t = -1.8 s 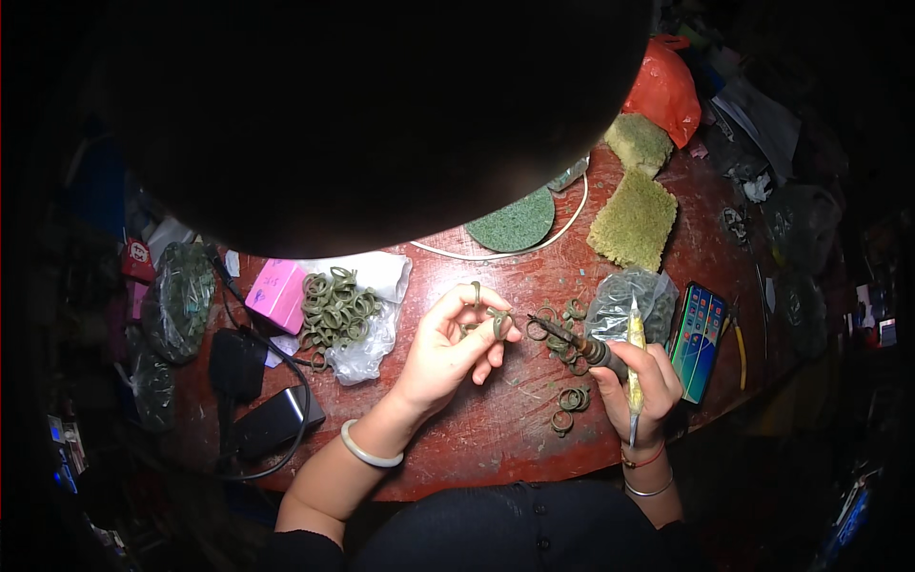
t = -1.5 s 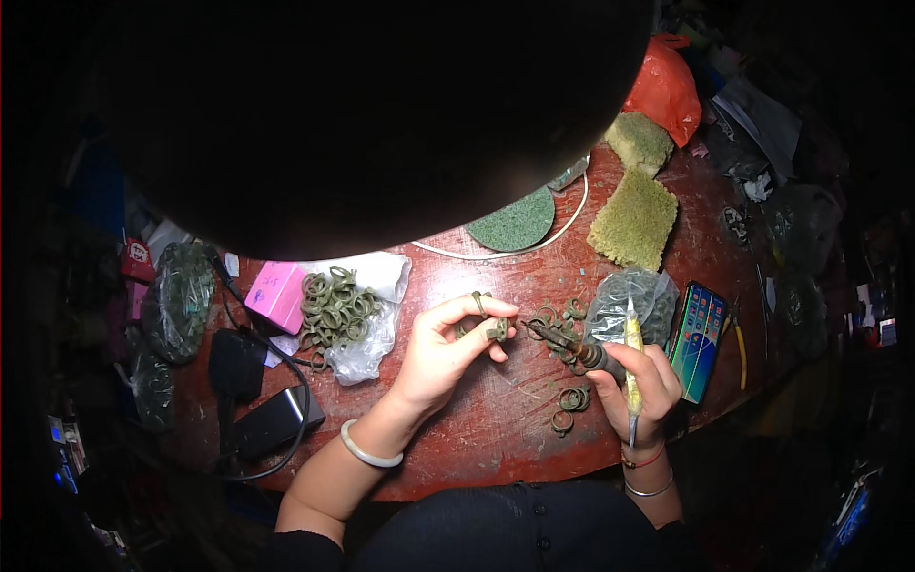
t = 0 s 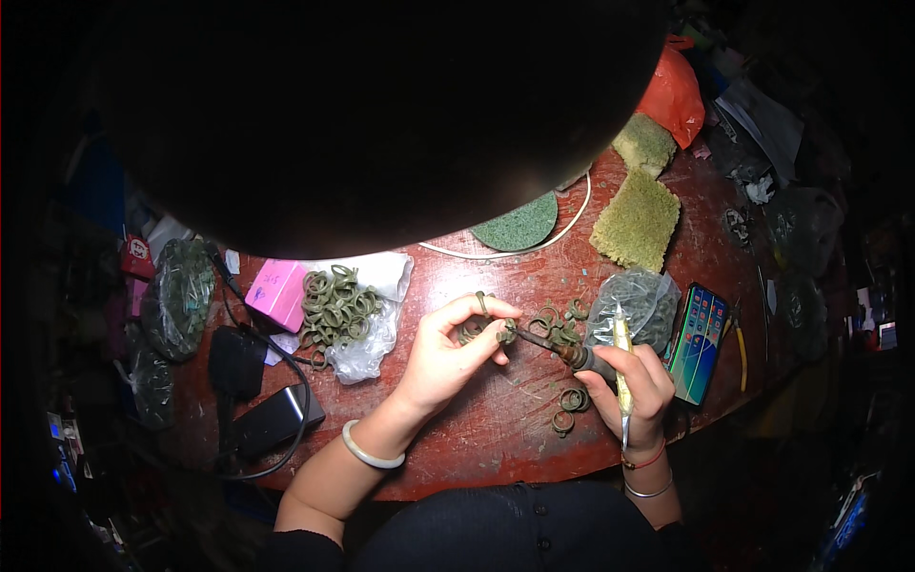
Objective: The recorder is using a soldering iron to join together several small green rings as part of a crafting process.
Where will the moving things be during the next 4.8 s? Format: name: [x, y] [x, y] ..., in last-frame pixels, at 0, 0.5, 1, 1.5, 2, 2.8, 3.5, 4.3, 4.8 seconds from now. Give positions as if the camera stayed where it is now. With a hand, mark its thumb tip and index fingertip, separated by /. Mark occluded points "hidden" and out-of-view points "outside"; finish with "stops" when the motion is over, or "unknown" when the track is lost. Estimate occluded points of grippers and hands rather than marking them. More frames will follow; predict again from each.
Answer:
soldering iron: [572, 353] [585, 352] [572, 355] [590, 346] [590, 346] [573, 355] [565, 359] [585, 352] [693, 284]
yellow-handled craft knife: [623, 357] [634, 355] [623, 358] [639, 355] [636, 355] [624, 358] [615, 363] [632, 357] [716, 325]
small bunch of green rings: [492, 325] [492, 323] [491, 323] [489, 318] [510, 329] [498, 325] [499, 328] [494, 324] [491, 312]
left hand: [504, 329]/[514, 314] [503, 328]/[515, 315] [500, 328]/[510, 320] [496, 320]/[506, 305] [522, 350]/[509, 336] [500, 330]/[521, 315] [499, 331]/[522, 321] [498, 333]/[513, 317] [491, 318]/[508, 326]
right hand: [578, 373]/[601, 349] [586, 371]/[610, 348] [579, 375]/[602, 350] [593, 365]/[617, 345] [592, 365]/[616, 344] [578, 375]/[603, 351] [574, 376]/[595, 354] [587, 369]/[611, 346] [693, 306]/[705, 298]

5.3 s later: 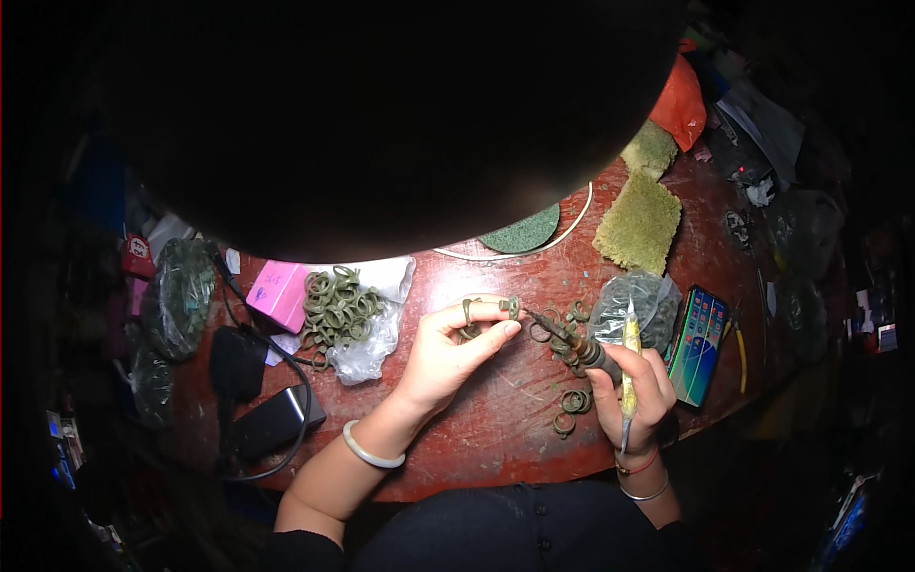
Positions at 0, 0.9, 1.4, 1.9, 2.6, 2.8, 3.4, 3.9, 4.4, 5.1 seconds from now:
small bunch of green rings: [488, 315] [488, 317] [488, 318] [487, 318] [486, 317] [486, 316] [485, 316] [518, 334] [489, 314] [490, 316]
left hand: [509, 330]/[516, 315] [510, 334]/[513, 319] [513, 335]/[514, 318] [512, 335]/[514, 318] [512, 332]/[511, 320] [510, 331]/[509, 320] [507, 331]/[514, 314] [528, 360]/[529, 338] [516, 334]/[511, 333] [516, 337]/[520, 318]

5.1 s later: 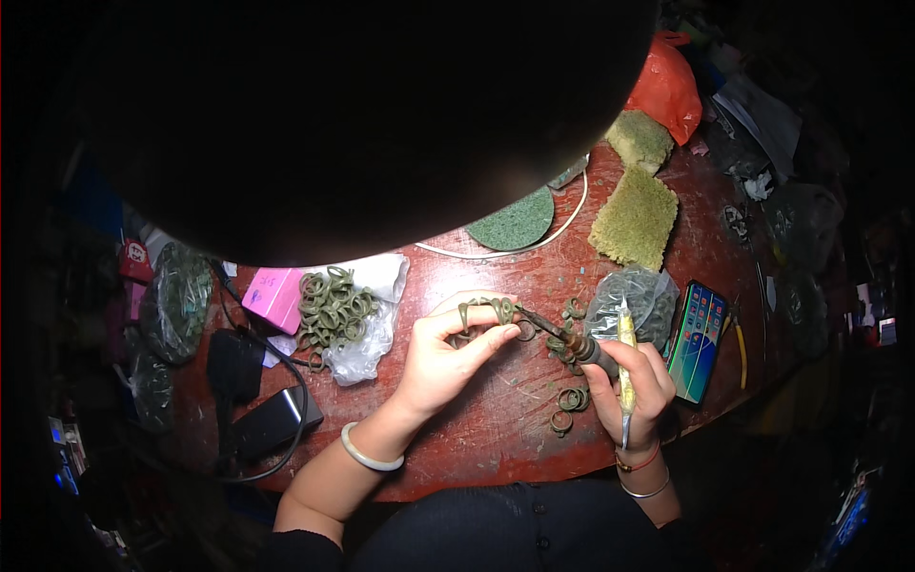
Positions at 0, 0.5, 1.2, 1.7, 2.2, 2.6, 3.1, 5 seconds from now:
soldering iron: [578, 343] [570, 346] [583, 349] [593, 339] [620, 329] [625, 333] [619, 333] [562, 354]
yellow-handled craft knife: [626, 355] [619, 357] [630, 356] [638, 351] [658, 348] [663, 350] [658, 350] [611, 358]
small bunch of green rings: [485, 315] [481, 318] [483, 319] [326, 275] hidden hidden hidden hidden
loose cluster of green rings: [566, 362] [566, 362] [566, 362] [566, 362] [566, 362] [547, 358] [523, 354] [512, 356]
left hand: [511, 336]/[515, 317] [508, 338]/[509, 318] [507, 338]/[512, 320] [351, 275]/[334, 295] [470, 320]/[443, 266] [592, 438]/[590, 358] [532, 372]/[524, 353] [497, 341]/[519, 306]
right hand: [587, 364]/[605, 343] [581, 364]/[598, 345] [590, 366]/[609, 346] [598, 359]/[620, 339] [617, 349]/[640, 332] [623, 351]/[648, 335] [617, 352]/[644, 335] [572, 372]/[589, 350]

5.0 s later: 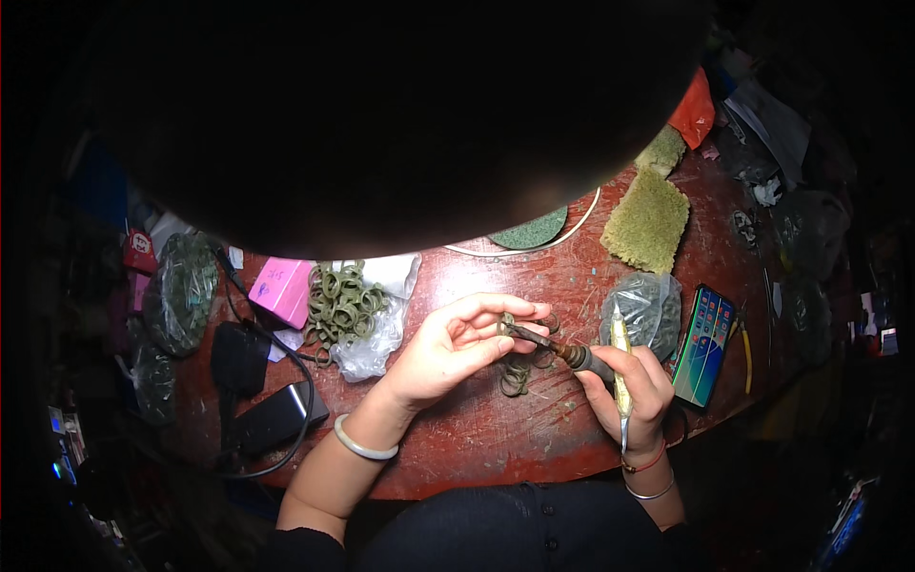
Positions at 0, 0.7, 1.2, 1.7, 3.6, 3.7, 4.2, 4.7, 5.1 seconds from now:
soldering iron: [572, 355] [595, 353] [600, 354] [597, 353] [595, 349] stops
yellow-handled craft knife: [620, 359] [642, 356] [647, 356] [644, 355] stops
small green ring: [508, 325] [516, 321] [515, 312] [515, 311] [508, 312] [505, 323] [491, 313] [489, 318] [493, 320]
left hand: [509, 339]/[531, 305] [512, 338]/[528, 303] [505, 333]/[508, 322] [508, 336]/[512, 319] [517, 341]/[505, 323] [517, 345]/[505, 327] [513, 344]/[510, 329] [513, 339]/[514, 321] [515, 339]/[515, 321]
right hand: [582, 372]/[600, 350] [598, 369]/[619, 346] [602, 371]/[626, 347] [600, 370]/[622, 347] stops

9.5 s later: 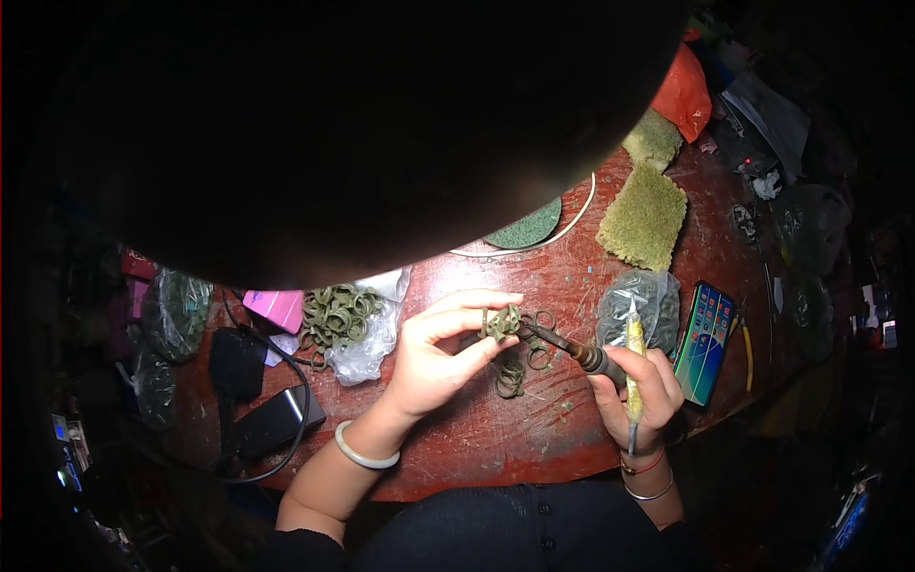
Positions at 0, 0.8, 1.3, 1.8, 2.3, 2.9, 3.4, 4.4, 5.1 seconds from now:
soldering iron: [586, 356] [601, 354] [599, 353] [591, 352] [592, 352] [579, 353] [575, 350] [598, 338] [585, 350]
small green ring: [485, 322] [468, 306] [480, 322] [465, 313] [448, 302] [445, 307] [445, 309] [481, 316] [468, 289]
small green ring: [505, 323] [476, 310] [465, 350] [457, 338] [447, 324] [453, 329] [454, 330] [478, 343] [447, 347]
small green ring: hidden hidden hidden [502, 341] [496, 307] [503, 313] [502, 314] [511, 332] [478, 329]
left hand: [504, 344]/[513, 319] [452, 291]/[475, 320] [495, 364]/[485, 352] [492, 354]/[488, 345] [483, 323]/[491, 318] [495, 337]/[498, 319] [496, 336]/[500, 319] [512, 345]/[508, 335] [462, 322]/[465, 319]
right hand: [591, 372]/[612, 349] [599, 371]/[625, 346] [598, 371]/[623, 346] [594, 369]/[617, 348] [594, 370]/[617, 347] [589, 370]/[609, 350] [586, 370]/[607, 349] [605, 360]/[627, 341] [596, 366]/[615, 347]

